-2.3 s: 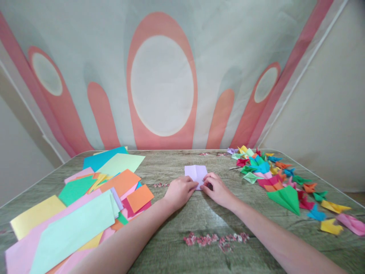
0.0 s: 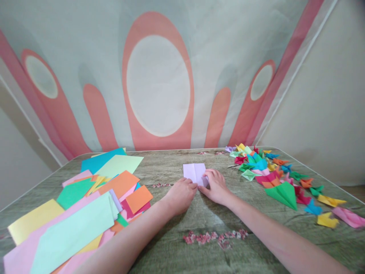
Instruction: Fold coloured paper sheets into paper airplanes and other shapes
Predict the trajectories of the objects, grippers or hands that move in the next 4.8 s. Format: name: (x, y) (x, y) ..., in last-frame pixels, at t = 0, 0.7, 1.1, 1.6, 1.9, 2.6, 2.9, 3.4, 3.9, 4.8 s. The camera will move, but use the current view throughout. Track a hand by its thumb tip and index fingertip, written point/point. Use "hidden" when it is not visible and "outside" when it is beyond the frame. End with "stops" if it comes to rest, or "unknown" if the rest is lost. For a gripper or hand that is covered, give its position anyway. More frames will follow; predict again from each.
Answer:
lavender folded paper sheet: (194, 174) (195, 176) (194, 172) (195, 172) (195, 172) (196, 172) (197, 173) (202, 170) (204, 178) (204, 177)
left hand: (192, 195)/(196, 194) (193, 195)/(196, 192) (193, 190)/(197, 187) (190, 190)/(191, 189) (191, 192)/(191, 190) (195, 189)/(193, 189) (196, 188)/(193, 189) (194, 175)/(194, 181) (193, 186)/(192, 175) (195, 190)/(197, 191)
right hand: (200, 186)/(203, 177) (207, 183)/(206, 172) (206, 187)/(195, 184) (205, 186)/(195, 185) (204, 187)/(194, 184) (203, 187)/(201, 187) (201, 187)/(198, 187) (201, 190)/(195, 180) (201, 188)/(196, 186) (202, 188)/(202, 193)

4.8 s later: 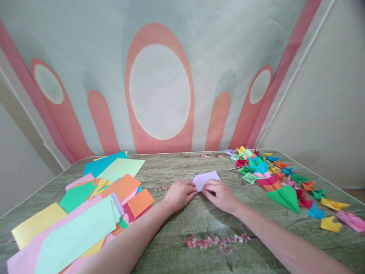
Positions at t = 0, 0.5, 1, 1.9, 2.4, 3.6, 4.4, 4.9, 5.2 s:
left hand: (197, 193)/(199, 194) (196, 188)/(198, 191) (197, 188)/(198, 187) (195, 196)/(199, 193) (201, 207)/(204, 198) (204, 211)/(206, 201) (196, 205)/(202, 197) (202, 198)/(201, 198) (202, 198)/(201, 199)
right hand: (204, 191)/(204, 196) (205, 186)/(205, 190) (205, 186)/(208, 189) (205, 186)/(210, 191) (207, 190)/(213, 192) (206, 188)/(210, 189) stops

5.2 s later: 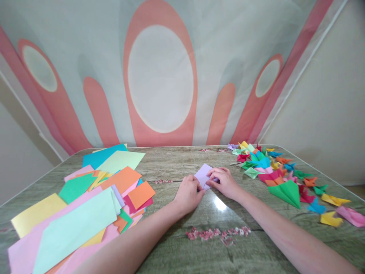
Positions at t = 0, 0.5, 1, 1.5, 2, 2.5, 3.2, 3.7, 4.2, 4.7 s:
lavender folded paper sheet: (204, 176) (204, 176) (204, 176) (203, 176) (199, 171) stops
left hand: (203, 191)/(201, 192) (203, 195)/(205, 192) (203, 195)/(204, 191) (207, 199)/(205, 191) (204, 193)/(198, 184) (203, 194)/(198, 184) (203, 194)/(198, 184) (203, 195)/(198, 185) (190, 190)/(195, 186) (190, 188)/(194, 186)
right hand: (207, 182)/(211, 183) (207, 181)/(211, 183) (207, 181)/(211, 183) (208, 181)/(210, 180) (206, 180)/(200, 178) (205, 184)/(200, 184) (216, 173)/(214, 176) (217, 177)/(209, 175) (207, 188)/(198, 183) (207, 190)/(198, 184)

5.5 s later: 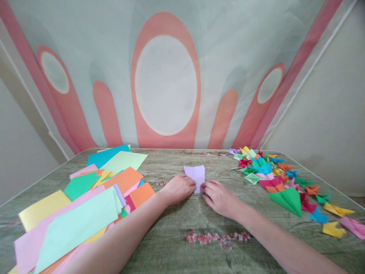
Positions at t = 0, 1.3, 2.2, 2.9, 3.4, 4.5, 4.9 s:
lavender folded paper sheet: (196, 177) (192, 176) (193, 177) (191, 176) (191, 179) stops
left hand: (192, 191)/(194, 192) (200, 189)/(200, 191) (201, 189)/(200, 192) (200, 189)/(200, 191) (198, 183)/(193, 191) (203, 200)/(202, 188) (213, 216)/(202, 190)

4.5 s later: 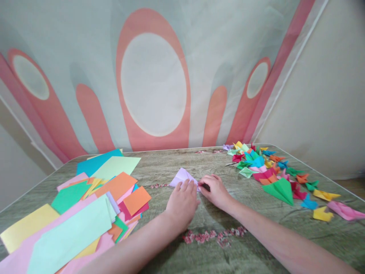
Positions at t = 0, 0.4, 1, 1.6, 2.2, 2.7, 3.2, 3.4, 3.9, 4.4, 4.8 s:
left hand: (199, 200)/(198, 188) (210, 214)/(198, 189) (210, 213)/(199, 188) (210, 212)/(202, 188) (195, 191)/(199, 186) (197, 193)/(196, 194) (195, 186)/(194, 190) (195, 185)/(193, 189) (195, 186)/(193, 188) (195, 190)/(194, 189) (194, 192)/(196, 195)
right hand: (201, 187)/(199, 188) (201, 187)/(199, 189) (206, 186)/(198, 187) (208, 186)/(198, 189) (202, 191)/(200, 189) (202, 193)/(202, 195) (202, 189)/(203, 195) (203, 189)/(203, 194) stops

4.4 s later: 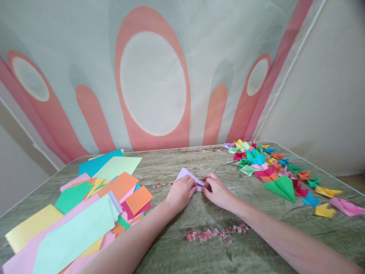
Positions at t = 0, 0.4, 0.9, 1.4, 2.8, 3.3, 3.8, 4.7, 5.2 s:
left hand: (197, 188)/(195, 188) (196, 191)/(197, 193) (193, 189)/(197, 189) (193, 191)/(199, 190) (194, 199)/(201, 191) (195, 198)/(200, 190) (196, 198)/(200, 190) (196, 198)/(198, 195) (193, 197)/(197, 194)
right hand: (204, 188)/(206, 191) (205, 189)/(205, 191) (208, 184)/(200, 186) (210, 188)/(199, 187) (211, 189)/(199, 189) (211, 190)/(200, 189) (210, 191)/(200, 190) (223, 195)/(200, 191) (220, 197)/(199, 191)

